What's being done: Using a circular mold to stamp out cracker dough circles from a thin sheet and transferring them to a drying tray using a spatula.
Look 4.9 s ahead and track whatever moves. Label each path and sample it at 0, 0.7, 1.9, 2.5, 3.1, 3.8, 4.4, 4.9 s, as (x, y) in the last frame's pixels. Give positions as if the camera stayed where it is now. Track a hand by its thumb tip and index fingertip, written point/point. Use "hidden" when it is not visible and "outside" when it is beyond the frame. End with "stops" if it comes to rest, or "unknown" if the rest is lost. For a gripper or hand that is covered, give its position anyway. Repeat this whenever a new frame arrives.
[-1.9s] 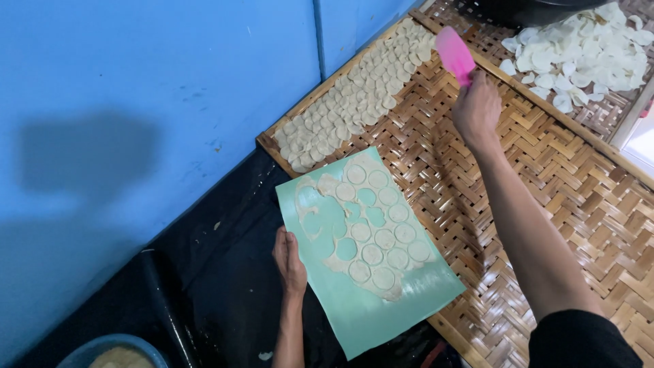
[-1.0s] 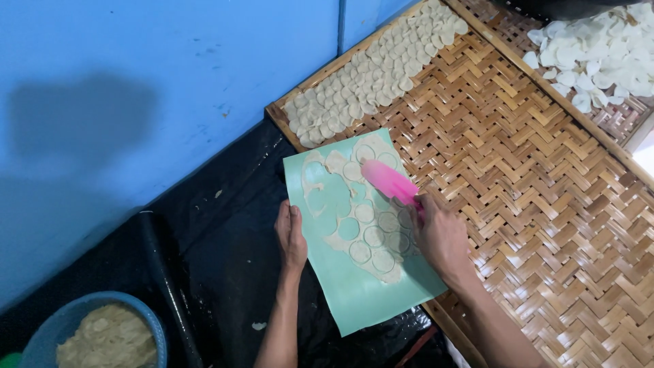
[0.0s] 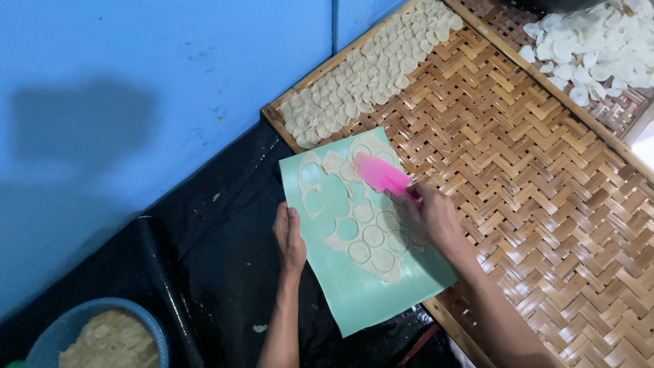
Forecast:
pink spatula: (384, 176) (380, 176) (450, 83) (471, 47) (422, 118) (398, 165) (392, 163) (398, 145)
dough circle: (349, 172) (346, 170) (433, 61) (453, 27) stops
dough circle: (361, 152) (361, 152) (361, 152) (361, 152) (361, 152) (361, 152) (362, 154) (370, 131)
right hand: (410, 198)/(412, 191) (406, 200)/(405, 195) (455, 110)/(454, 114) (472, 66)/(475, 70) (445, 143)/(448, 136) (421, 188)/(424, 184) (414, 184)/(415, 181) (415, 175)/(412, 175)

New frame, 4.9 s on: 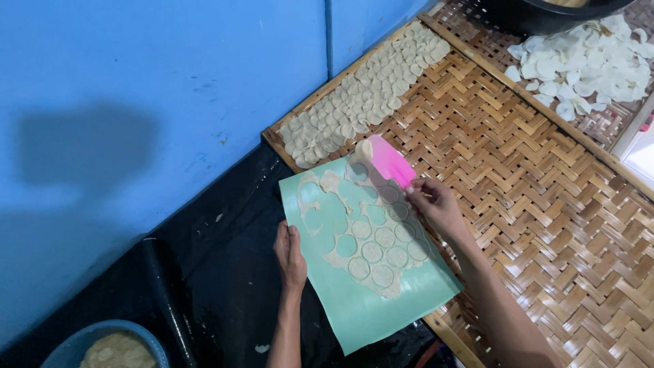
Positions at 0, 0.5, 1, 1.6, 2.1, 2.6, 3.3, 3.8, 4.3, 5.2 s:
pink spatula: (391, 163) (450, 93) (447, 78) (413, 155) (425, 202) (415, 204) (460, 109) (467, 61) (477, 58) (418, 184)
dough circle: (364, 150) (433, 78) (425, 67) stops
dough circle: (389, 195) (389, 195) (389, 195) (389, 195) (389, 195) (390, 194) (440, 93) (449, 47) stops
right hand: (410, 191)/(407, 191) (453, 115)/(459, 116) (454, 98)/(458, 98) (438, 180)/(440, 173) (447, 228)/(452, 221) (441, 232)/(442, 227) (466, 135)/(464, 136) (472, 83)/(474, 86) (485, 94)/(495, 76) (437, 208)/(441, 203)

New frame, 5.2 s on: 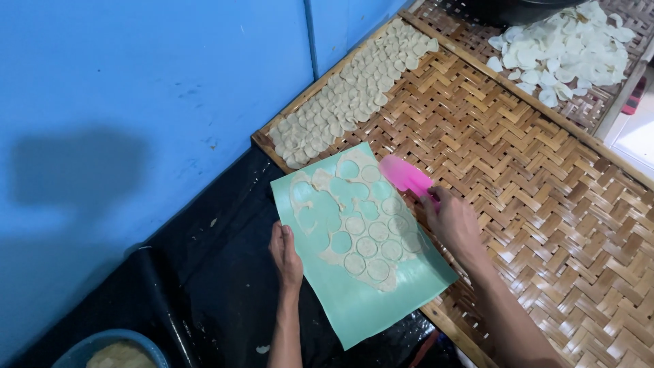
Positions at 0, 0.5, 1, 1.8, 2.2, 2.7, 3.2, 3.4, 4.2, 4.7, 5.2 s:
pink spatula: (407, 176) (400, 179) (391, 175) (452, 79) (456, 53) (459, 58) (435, 87) (407, 169) (428, 210) (419, 204) (462, 88)
dough circle: (370, 174) (369, 172) (366, 166) (436, 63) (441, 37) (436, 47) stops
dough circle: (391, 206) (391, 206) (391, 206) (391, 206) (391, 206) (391, 206) (391, 206) (391, 206) (391, 206) (392, 197) (443, 74)
right hand: (426, 198)/(431, 193) (419, 200)/(423, 196) (414, 202)/(410, 201) (460, 106)/(453, 110) (460, 74)/(454, 81) (463, 78)/(468, 80) (453, 116)/(455, 109) (433, 186)/(435, 179) (452, 235)/(457, 229) (446, 232)/(442, 231) (468, 115)/(471, 113)

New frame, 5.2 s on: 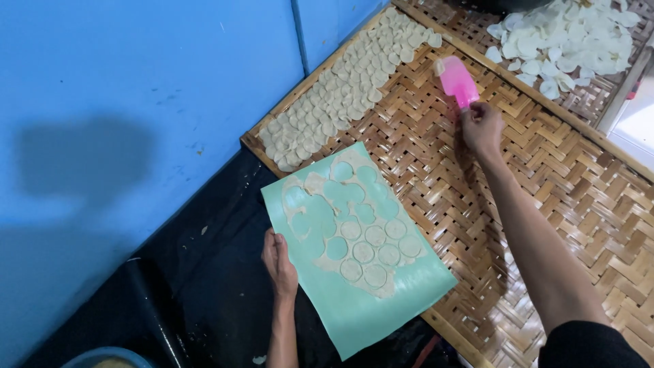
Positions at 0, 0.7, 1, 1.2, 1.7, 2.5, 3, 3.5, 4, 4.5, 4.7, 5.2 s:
pink spatula: (459, 82) (461, 54) (462, 50) (467, 48) (413, 139) (432, 233) (426, 237) (424, 217) (451, 88) (467, 59) (471, 64) (464, 72)
dough circle: (439, 67) (440, 40) (445, 43) (445, 43) (445, 43) (445, 43) (445, 43) (445, 43) (445, 43) hidden hidden hidden
dough circle: (395, 229) (395, 229) (395, 229) (395, 229) (395, 229) (395, 229) (395, 232) (396, 213) (431, 73) (444, 44) (448, 49) (441, 48)
right hand: (465, 110)/(469, 108) (464, 79)/(467, 80) (474, 79)/(481, 68) (479, 82)/(486, 69) (439, 163)/(442, 157) (461, 260)/(463, 251) (457, 263)/(458, 255) (455, 245)/(447, 245) (464, 117)/(457, 122) (471, 82)/(466, 90) (473, 85)/(470, 91) (474, 108)/(481, 99)

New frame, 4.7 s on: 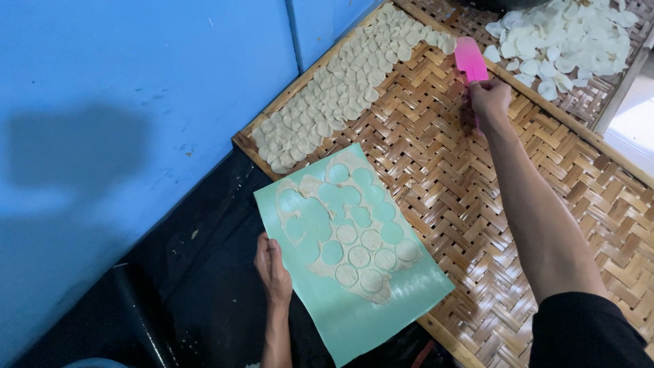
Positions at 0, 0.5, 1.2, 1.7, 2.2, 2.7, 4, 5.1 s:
pink spatula: (471, 60) (464, 68) (443, 246) (449, 254) (460, 261) (466, 267) (456, 269) (470, 262)
right hand: (472, 82)/(469, 88) (473, 106)/(480, 97) (475, 275)/(477, 262) (486, 281)/(485, 268) (493, 291)/(496, 280) (504, 297)/(507, 288) (484, 294)/(493, 291) (502, 294)/(509, 284)

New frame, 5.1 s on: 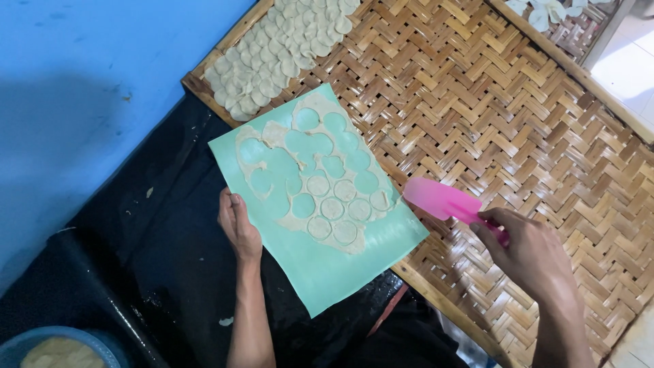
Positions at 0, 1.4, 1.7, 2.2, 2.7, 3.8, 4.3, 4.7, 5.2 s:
pink spatula: (443, 200) (413, 191) (409, 196) (413, 157) outside outside (390, 182) (402, 203) (393, 200)
dough circle: (380, 200) (379, 200) (377, 199) (385, 157) outside hidden outside hidden hidden
right hand: (472, 229)/(479, 220) (444, 217)/(447, 207) (441, 215)/(442, 203) (445, 184)/(439, 182) (445, 29)/(441, 36) (439, 5)/outside (420, 208)/(423, 197) (433, 228)/(438, 217) (425, 220)/(428, 208)

